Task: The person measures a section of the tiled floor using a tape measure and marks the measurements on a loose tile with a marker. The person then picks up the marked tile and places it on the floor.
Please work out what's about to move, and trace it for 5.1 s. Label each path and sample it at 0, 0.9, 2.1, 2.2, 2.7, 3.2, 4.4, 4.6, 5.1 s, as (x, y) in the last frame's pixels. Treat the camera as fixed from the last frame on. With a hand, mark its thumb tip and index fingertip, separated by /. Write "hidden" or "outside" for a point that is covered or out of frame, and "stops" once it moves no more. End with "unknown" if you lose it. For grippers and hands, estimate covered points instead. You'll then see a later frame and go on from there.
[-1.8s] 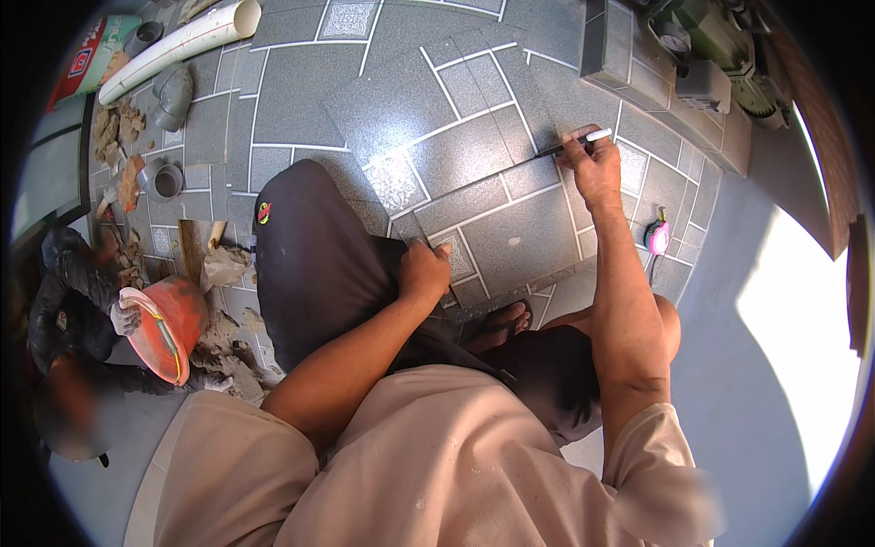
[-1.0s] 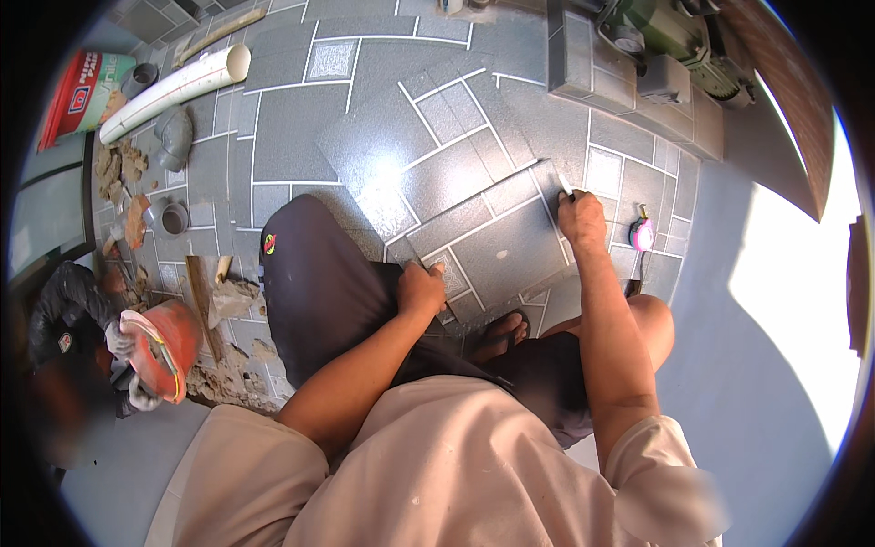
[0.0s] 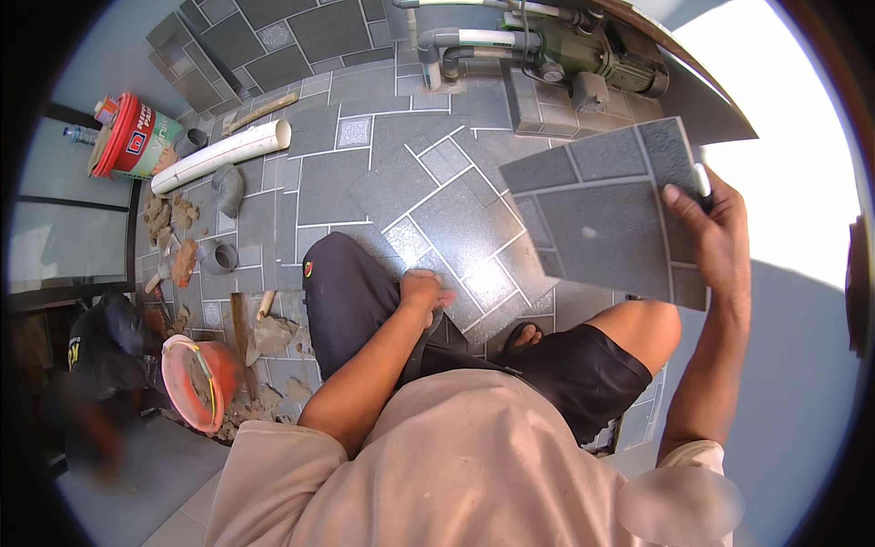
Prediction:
black marker with white end: (703, 185) (720, 176) (716, 289) (680, 335) hidden hidden hidden hidden hidden
small cut grey tile: (612, 212) (690, 206) stops
left hand: (436, 273)/(435, 274) (365, 258)/(365, 266) (372, 246)/(374, 250) (371, 234)/(369, 236) (331, 211)/(318, 201) (333, 215)/(327, 213) (328, 212)/(323, 207) stops
right hand: (664, 192)/(662, 175) (716, 181)/(723, 184) (708, 286)/(712, 293) (671, 342)/(670, 342) (568, 430)/(566, 433) (540, 449)/(539, 451) (533, 447)/(532, 450) (520, 456)/(518, 458) (511, 461)/(510, 463)

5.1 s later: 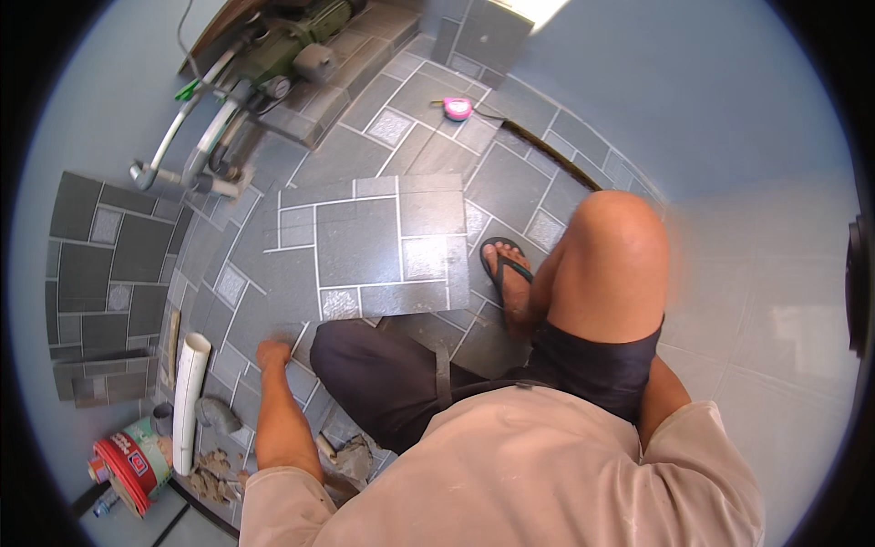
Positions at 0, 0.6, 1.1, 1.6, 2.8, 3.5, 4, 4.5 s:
black marker with white end: hidden (565, 199) (452, 118) (533, 192) (635, 226) (624, 221) (620, 206) (620, 203)
pink tape measure: (457, 108) (457, 108) (458, 121) (532, 189) (635, 223) (624, 220) (620, 206) (618, 204)
left hand: (284, 345)/(280, 347) (285, 362)/(275, 360) (363, 216)/(352, 211) (509, 184)/(512, 190) (505, 128)/(505, 129) (487, 124)/(492, 125) stops
right hand: (601, 337)/(603, 339) (562, 207)/(566, 201) (446, 130)/(450, 110) (520, 193)/(521, 190) (631, 224)/(632, 223) (622, 222)/(624, 219) (614, 206)/(618, 208) (612, 203)/(618, 207)

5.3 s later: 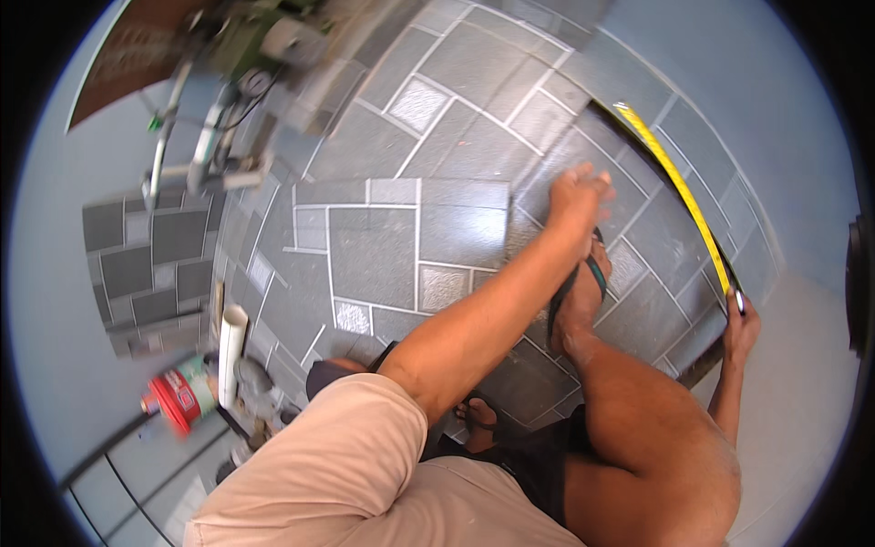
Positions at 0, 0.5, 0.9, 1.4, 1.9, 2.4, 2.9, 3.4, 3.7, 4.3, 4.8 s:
black marker with white end: (740, 304) (677, 137) (501, 137) (448, 172) (463, 177) (462, 181) (462, 182) (460, 182) (464, 180) (531, 175) (540, 198)
pink tape measure: (734, 301) (665, 142) (493, 146) (446, 179) (460, 185) (456, 191) (455, 192) (454, 193) (455, 191) (521, 181) (530, 203)
left hand: (598, 175)/(593, 171) (334, 303)/(329, 298) (360, 311)/(323, 289) (361, 310)/(324, 288) (360, 311)/(324, 288) (394, 240)/(388, 239) (432, 185)/(421, 168) (434, 180)/(421, 164) (394, 171)/(390, 174) (372, 250)/(376, 251) (369, 222)/(374, 221)
right hand: (729, 283)/(733, 289) (646, 140)/(667, 129) (474, 152)/(504, 137) (431, 187)/(457, 169) (447, 188)/(474, 179) (449, 192)/(472, 191) (450, 194)/(469, 194) (448, 195)/(465, 186) (449, 194)/(469, 185) (501, 186)/(521, 180) (516, 206)/(532, 201)

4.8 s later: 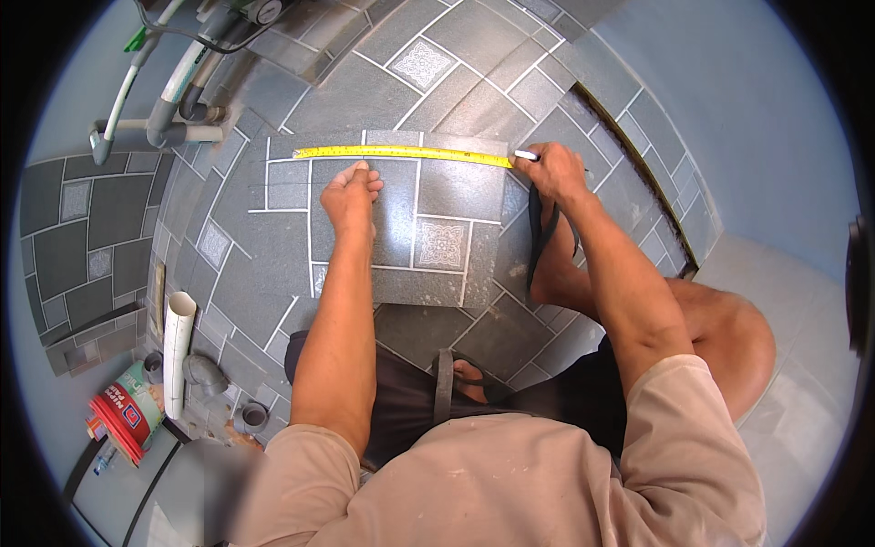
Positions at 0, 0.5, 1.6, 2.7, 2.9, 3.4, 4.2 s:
black marker with white end: (536, 159) (531, 154) (543, 151) (480, 57) (404, 91) (332, 133) (421, 74)
pink tape measure: (524, 163) (519, 160) (542, 155) (476, 97) (506, 83) stops
left hand: (365, 166)/(367, 167) (366, 166)/(368, 168) (307, 150)/(300, 146) (305, 155)/(292, 152) (305, 152)/(292, 149) (301, 151)/(294, 150) (296, 142)/(298, 137)
right hand: (515, 163)/(525, 161) (516, 160)/(527, 158) (525, 155)/(542, 153) (440, 50)/(454, 45) (386, 72)/(385, 87) (313, 140)/(317, 138) (399, 84)/(408, 77)

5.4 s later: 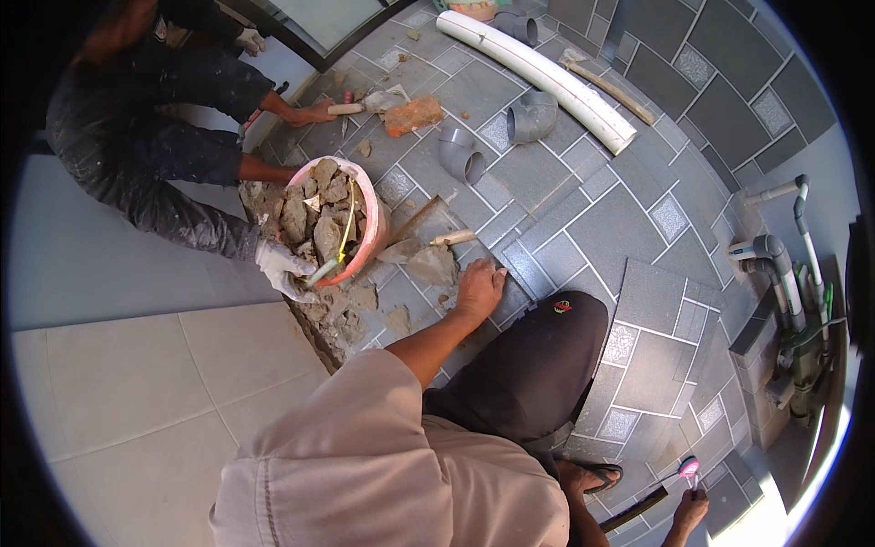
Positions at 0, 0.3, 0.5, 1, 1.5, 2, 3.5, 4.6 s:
black marker with white end: (694, 484) (718, 525) (709, 537) (699, 490) (660, 442) (652, 448) (702, 385) (701, 382)
large grey patterned tile: (651, 362) (651, 362) (651, 362) (651, 362) (640, 361) (633, 355) (607, 343) (607, 343)
left hand: (499, 275)/(493, 273) (483, 256)/(478, 256) (485, 232)/(480, 235) (594, 263)/(590, 259) (620, 328)/(601, 291) (623, 311)/(601, 287) (628, 266)/(647, 249) unknown
right hand: (693, 490)/(693, 493) (707, 529)/(721, 515) (700, 538)/(708, 533) (697, 484)/(691, 493) (658, 444)/(665, 434) (649, 456)/(657, 440) (705, 369)/(706, 370) (704, 367)/(706, 367)

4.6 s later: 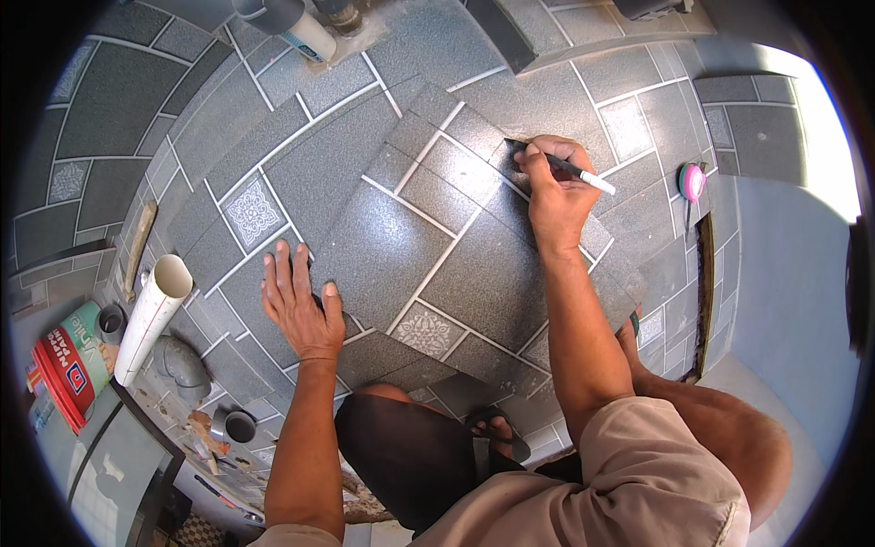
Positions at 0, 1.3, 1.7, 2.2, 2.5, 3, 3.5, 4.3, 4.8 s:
black marker with white end: (561, 165) (554, 166) (562, 162) (545, 151) (556, 152) (714, 236) (658, 298) (615, 342) (620, 339)
right hand: (533, 150)/(534, 146) (522, 155)/(523, 153) (533, 146)/(534, 143) (512, 140)/(517, 133) (529, 137)/(531, 135) (715, 224)/(690, 224) (651, 308)/(649, 305) (605, 351)/(600, 354) (613, 336)/(605, 343)

